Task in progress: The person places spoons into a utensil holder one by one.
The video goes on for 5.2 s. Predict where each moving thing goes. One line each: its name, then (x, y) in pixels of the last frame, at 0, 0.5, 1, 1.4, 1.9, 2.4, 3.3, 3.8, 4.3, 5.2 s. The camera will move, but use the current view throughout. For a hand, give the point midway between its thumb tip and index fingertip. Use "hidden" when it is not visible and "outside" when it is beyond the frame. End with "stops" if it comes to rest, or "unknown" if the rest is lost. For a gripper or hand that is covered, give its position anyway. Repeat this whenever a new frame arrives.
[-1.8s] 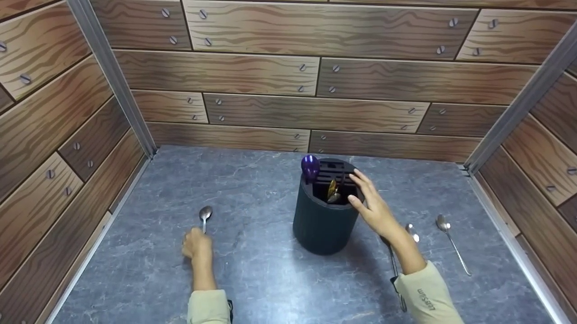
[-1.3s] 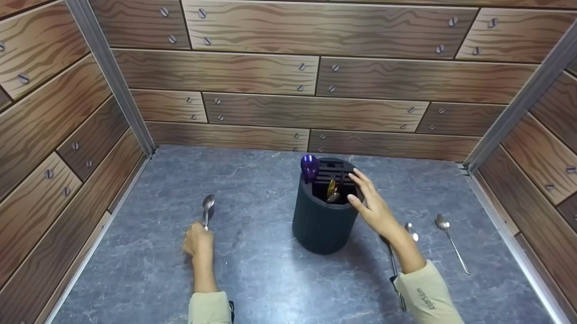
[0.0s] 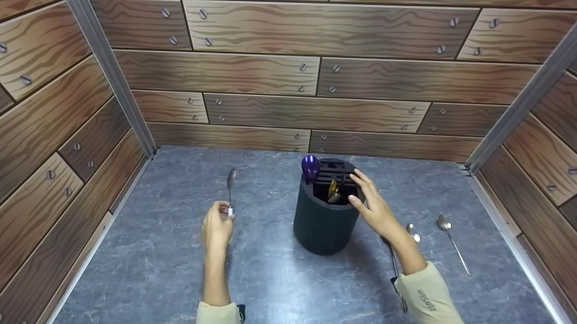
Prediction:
small spoon with white handle: (230, 196) (243, 192) (261, 183) (281, 178) (294, 167) (316, 160) (316, 190) hidden hidden hidden
left hand: (241, 213) (253, 209) (271, 201) (289, 195) (303, 186) (322, 174) (316, 190) (321, 194) stops

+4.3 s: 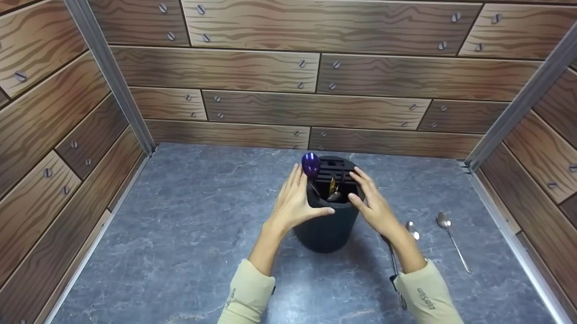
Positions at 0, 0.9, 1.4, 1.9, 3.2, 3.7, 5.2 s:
long black spoon: (394, 263) (394, 263) (394, 263) (394, 263) (394, 263) (395, 264) (394, 231)
right hand: (357, 187) (366, 183) (366, 183) (367, 183) (398, 253) (400, 257) (399, 223)

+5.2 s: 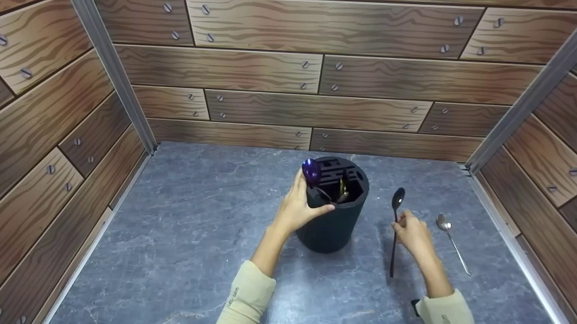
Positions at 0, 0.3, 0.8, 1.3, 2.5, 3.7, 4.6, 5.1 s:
long black spoon: (395, 231) (398, 220) (404, 201) (417, 184) (372, 163) hidden hidden hidden
right hand: (399, 224) (403, 215) (410, 201) (422, 183) (378, 166) (376, 181) (407, 194) (423, 211)

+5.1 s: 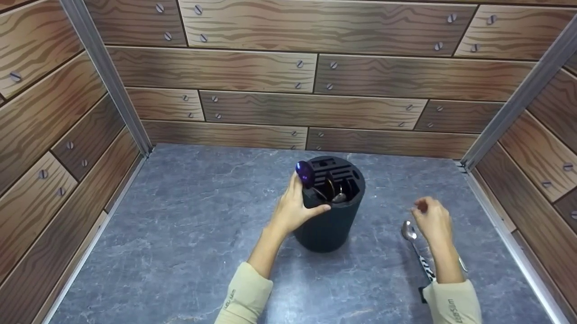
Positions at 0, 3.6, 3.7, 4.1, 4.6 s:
spoon with black-and-white patterned handle: (418, 253) (417, 248) (418, 247) (417, 239) (416, 229)
right hand: (419, 209) (421, 244) (420, 243) (415, 234) (415, 223)

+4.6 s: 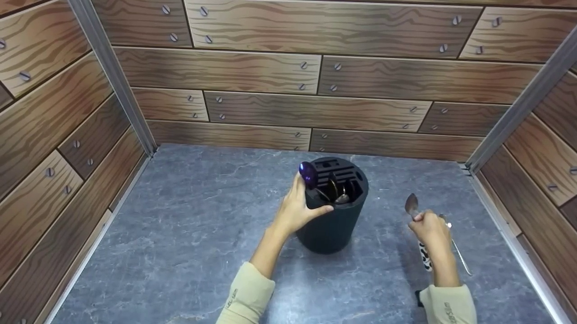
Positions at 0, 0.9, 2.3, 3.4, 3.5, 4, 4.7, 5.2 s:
spoon with black-and-white patterned handle: (419, 231) (415, 215) (408, 186) (363, 182) (360, 184) stops
right hand: (418, 225) (419, 207) (416, 183) (369, 184) (367, 187) (384, 193) (411, 193) (428, 197)

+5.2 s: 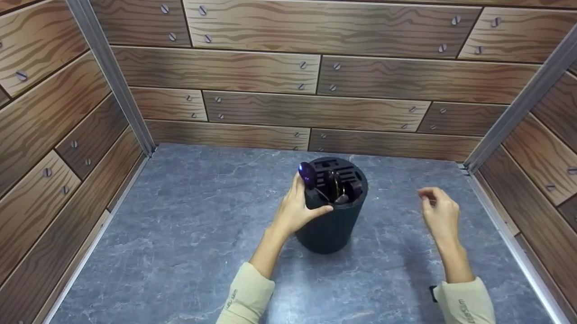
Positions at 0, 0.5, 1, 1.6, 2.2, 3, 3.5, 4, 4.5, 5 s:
slim silver spoon: (453, 240) (453, 240) (453, 240) (453, 240) (452, 238) (450, 231) (443, 216) (439, 209) (434, 203) (427, 200)
right hand: (427, 197) (445, 204) (450, 217) (459, 236) (457, 242) (456, 234) (447, 218) (442, 208) (438, 200) (433, 198)

